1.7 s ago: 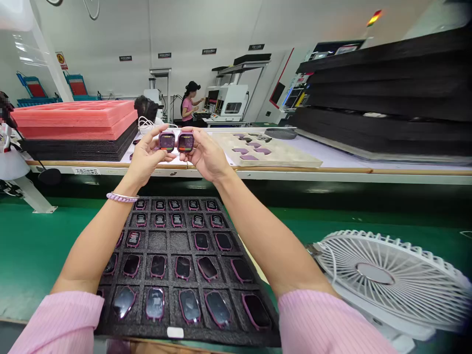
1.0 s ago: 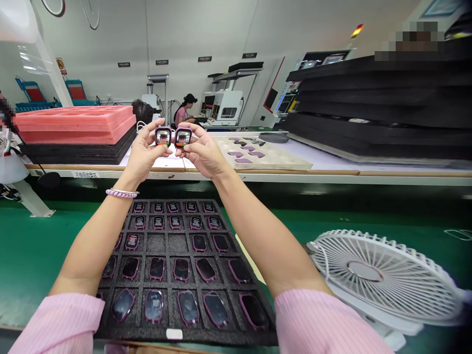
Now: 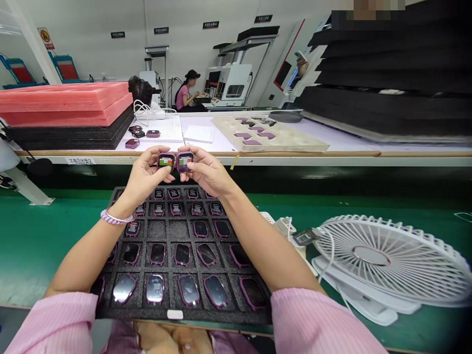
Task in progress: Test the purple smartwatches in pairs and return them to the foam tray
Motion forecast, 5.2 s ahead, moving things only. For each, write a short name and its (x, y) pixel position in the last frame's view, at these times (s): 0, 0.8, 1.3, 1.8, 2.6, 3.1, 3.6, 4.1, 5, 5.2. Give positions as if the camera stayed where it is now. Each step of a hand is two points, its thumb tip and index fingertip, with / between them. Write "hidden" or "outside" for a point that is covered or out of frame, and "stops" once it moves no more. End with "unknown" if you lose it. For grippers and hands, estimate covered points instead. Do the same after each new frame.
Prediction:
purple smartwatch: (167, 162) (169, 165) (160, 172) (150, 181) (165, 210) stops
purple smartwatch: (184, 162) (187, 164) hidden hidden (180, 209) (180, 213) (180, 211) (180, 210) (179, 208) (181, 212)

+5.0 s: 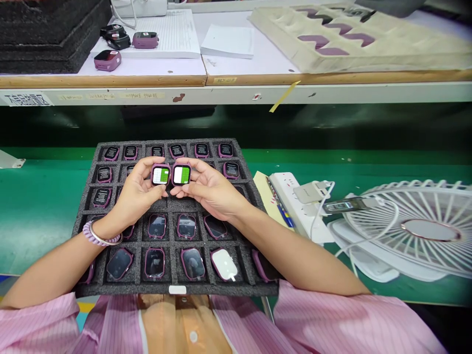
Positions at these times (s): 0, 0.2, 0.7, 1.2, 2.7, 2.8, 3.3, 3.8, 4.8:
left hand: (172, 188)/(163, 162) (171, 182)/(165, 169) (169, 186)/(164, 165) (168, 175)/(166, 169) (169, 187)/(166, 161) (170, 188)/(167, 161) (166, 179)/(165, 166) (167, 177)/(164, 164) (166, 188)/(166, 161)
right hand: (179, 190)/(177, 163) (178, 179)/(178, 169) (178, 188)/(179, 165) (179, 175)/(181, 169) (180, 187)/(180, 165) (181, 186)/(180, 165) (180, 180)/(178, 166) stops

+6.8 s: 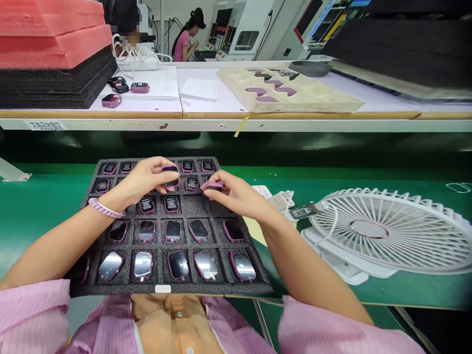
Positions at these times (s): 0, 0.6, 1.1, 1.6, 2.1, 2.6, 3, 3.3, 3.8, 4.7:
purple smartwatch: (170, 172) (146, 180) (143, 183) (142, 183) (143, 184) (142, 184) (143, 184) (144, 185) (145, 185) (150, 182)
purple smartwatch: (213, 186) (160, 183) (162, 183) (162, 184) (163, 184) (163, 184) (163, 184) (163, 184) (163, 185) (169, 181)
left hand: (182, 178)/(174, 174) (152, 185)/(150, 177) (151, 187)/(151, 173) (149, 187)/(150, 174) (150, 187)/(150, 175) (150, 188)/(151, 174) (151, 189)/(151, 174) (152, 189)/(153, 175) (153, 190)/(154, 175) (152, 183)/(150, 172)
right hand: (202, 194)/(207, 190) (160, 188)/(158, 174) (164, 187)/(159, 173) (165, 189)/(160, 175) (166, 189)/(161, 175) (167, 189)/(162, 175) (167, 189)/(162, 175) (167, 189)/(162, 176) (167, 191)/(160, 177) (168, 187)/(166, 171)

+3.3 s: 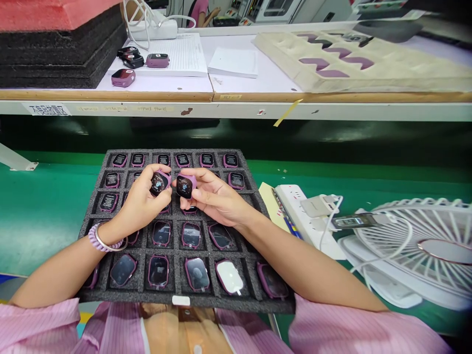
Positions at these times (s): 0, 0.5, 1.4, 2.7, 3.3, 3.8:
purple smartwatch: (159, 183) (161, 184) (166, 180) (168, 183) (171, 183) (173, 185)
purple smartwatch: (185, 186) (184, 187) (189, 179) (190, 183) (192, 182) (194, 183)
right hand: (193, 193)/(183, 174) (192, 195)/(180, 175) (189, 187)/(185, 166) (190, 194)/(184, 174) (188, 190)/(187, 171) (187, 184)/(187, 174)

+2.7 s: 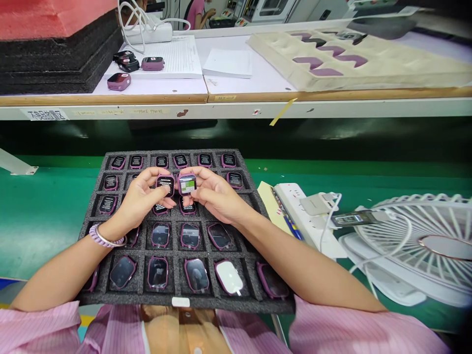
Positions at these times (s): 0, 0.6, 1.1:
right hand: (188, 195)/(182, 175) (185, 191)/(184, 172) (184, 185)/(184, 175)

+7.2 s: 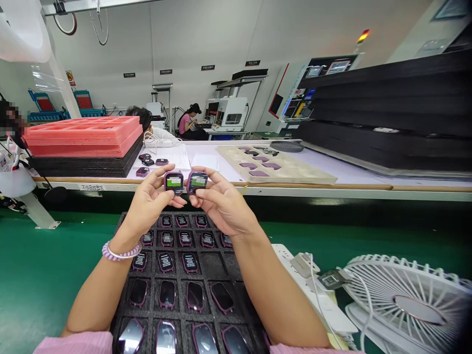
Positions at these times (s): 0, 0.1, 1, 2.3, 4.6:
purple smartwatch: (174, 183) (175, 183) (172, 179) (173, 154) (175, 209)
purple smartwatch: (198, 183) (198, 182) (193, 181) (198, 154) (260, 241)
left hand: (178, 191)/(174, 165) (178, 191)/(175, 167) (168, 177)/(171, 162) (186, 167)/(175, 135) (177, 213)/(175, 199)
right hand: (194, 192)/(194, 170) (193, 190)/(194, 170) (193, 175)/(189, 169) (197, 171)/(193, 138) (258, 240)/(255, 231)

